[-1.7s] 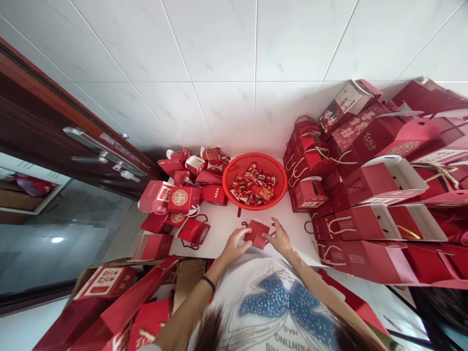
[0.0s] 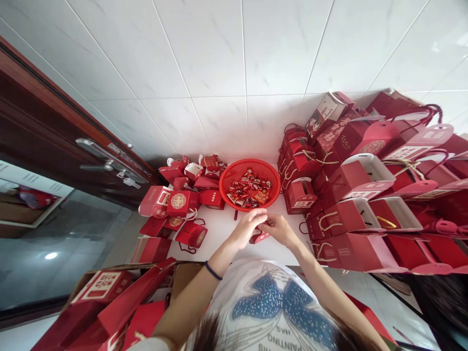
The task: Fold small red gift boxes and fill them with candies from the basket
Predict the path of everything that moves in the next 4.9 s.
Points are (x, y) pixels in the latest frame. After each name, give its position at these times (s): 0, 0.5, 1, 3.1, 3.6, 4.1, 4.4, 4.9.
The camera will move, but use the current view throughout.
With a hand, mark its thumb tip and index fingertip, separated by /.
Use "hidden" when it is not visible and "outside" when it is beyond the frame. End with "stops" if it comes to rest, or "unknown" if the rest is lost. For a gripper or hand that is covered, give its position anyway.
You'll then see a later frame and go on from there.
red gift box with dark red cord handles: (259, 233) (351, 193) outside hidden (399, 144) stops
red gift box with gold emblem and gold cords: (178, 203) (178, 203) (178, 203) (178, 203) (178, 203) (178, 202) (216, 205) (251, 239)
left hand: (266, 214)/(268, 211) (267, 205)/(268, 202) (263, 207)/(260, 205) (360, 145)/(347, 134) (270, 174)/(272, 167) (191, 205)/(170, 194) (203, 196)/(210, 203) (240, 219)/(249, 235)

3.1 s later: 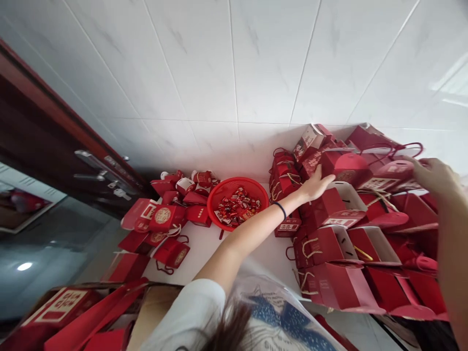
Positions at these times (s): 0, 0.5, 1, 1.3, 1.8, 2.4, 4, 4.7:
red gift box with gold emblem and gold cords: (163, 217) (163, 217) (161, 218) (196, 223) (229, 263) (235, 257) (240, 249) (240, 249)
left hand: (335, 174)/(326, 163) (252, 196)/(255, 189) (174, 222)/(156, 209) (186, 213)/(193, 221) (222, 240)/(230, 259) (223, 250)/(226, 239) (224, 247)/(226, 237) (218, 210)/(224, 205)

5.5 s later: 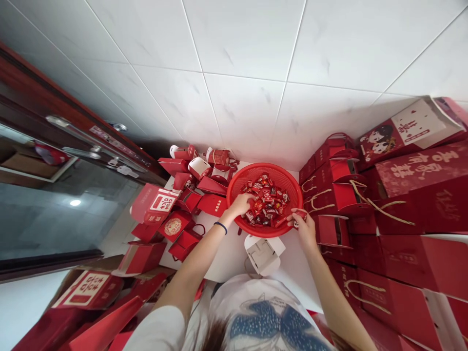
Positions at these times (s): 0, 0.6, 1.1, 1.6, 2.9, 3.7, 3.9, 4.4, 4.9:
handful of wrapped candies: hidden (278, 223) (288, 236) (288, 237) (287, 237) (285, 236) (286, 236) (287, 241) (291, 258)
red wrapped candy: hidden hidden hidden hidden hidden hidden (262, 202) (260, 202) (260, 251)
left hand: (245, 204)/(257, 198) (245, 212)/(246, 207) (261, 216)/(262, 211) (258, 218)/(262, 207) (259, 221)/(260, 216) (260, 202)/(259, 194) (261, 206)/(261, 199) (262, 204)/(260, 204) (257, 252)/(263, 249)
right hand: (292, 213)/(291, 211) (274, 213)/(273, 216) (284, 218)/(279, 224) (283, 220)/(278, 225) (285, 227)/(286, 225) (282, 227)/(284, 226) (282, 228)/(284, 226) (284, 232)/(286, 231) (289, 250)/(290, 248)

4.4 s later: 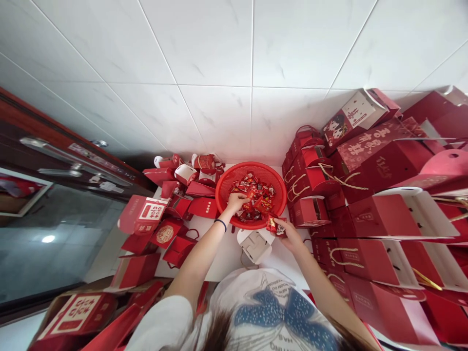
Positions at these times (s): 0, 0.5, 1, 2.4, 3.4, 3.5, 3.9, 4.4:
red gift box with gold emblem and gold cords: (255, 245) (255, 245) (254, 249) (255, 256) (257, 252) (257, 251) (256, 252) (260, 259)
handful of wrapped candies: (276, 227) (280, 241) (255, 255) (254, 260) hidden hidden hidden hidden
red wrapped candy: (248, 198) (253, 242) hidden hidden hidden hidden hidden hidden
left hand: (250, 200)/(249, 200) (249, 243)/(255, 239) (238, 250)/(244, 244) (239, 266)/(245, 249) (256, 262)/(254, 250) (256, 262)/(254, 250) (251, 263)/(254, 250) (255, 260)/(259, 249)
right hand: (272, 219)/(273, 219) (277, 234)/(278, 232) (262, 243)/(265, 242) (268, 271)/(267, 252) (260, 252)/(265, 237) (262, 247)/(266, 234) (264, 245)/(263, 245) (269, 263)/(269, 257)

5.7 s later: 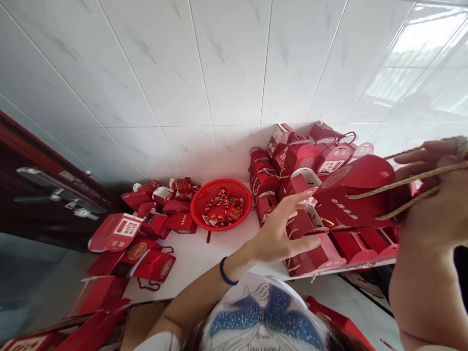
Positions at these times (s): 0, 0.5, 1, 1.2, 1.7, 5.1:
red gift box with gold emblem and gold cords: hidden hidden (376, 147) (377, 149) (363, 155) (227, 255)
left hand: (318, 245)/(312, 196) (273, 219)/(274, 218) (269, 221)/(269, 221) (270, 221)/(270, 222) (267, 228)/(267, 228) (224, 241)/(218, 236)

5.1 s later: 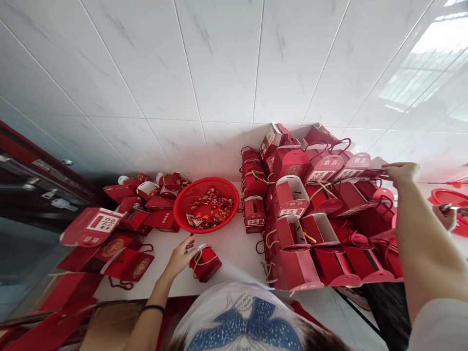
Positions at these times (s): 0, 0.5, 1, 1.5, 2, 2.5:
red gift box with rounded white-lined flaps: (373, 174) (379, 181) (393, 198) (260, 238) (235, 245) (239, 255)
left hand: (201, 246)/(198, 239) (199, 235)/(199, 227) (273, 231)/(271, 200) (246, 236)/(250, 215) (233, 230)/(238, 225) (235, 246)/(241, 228)

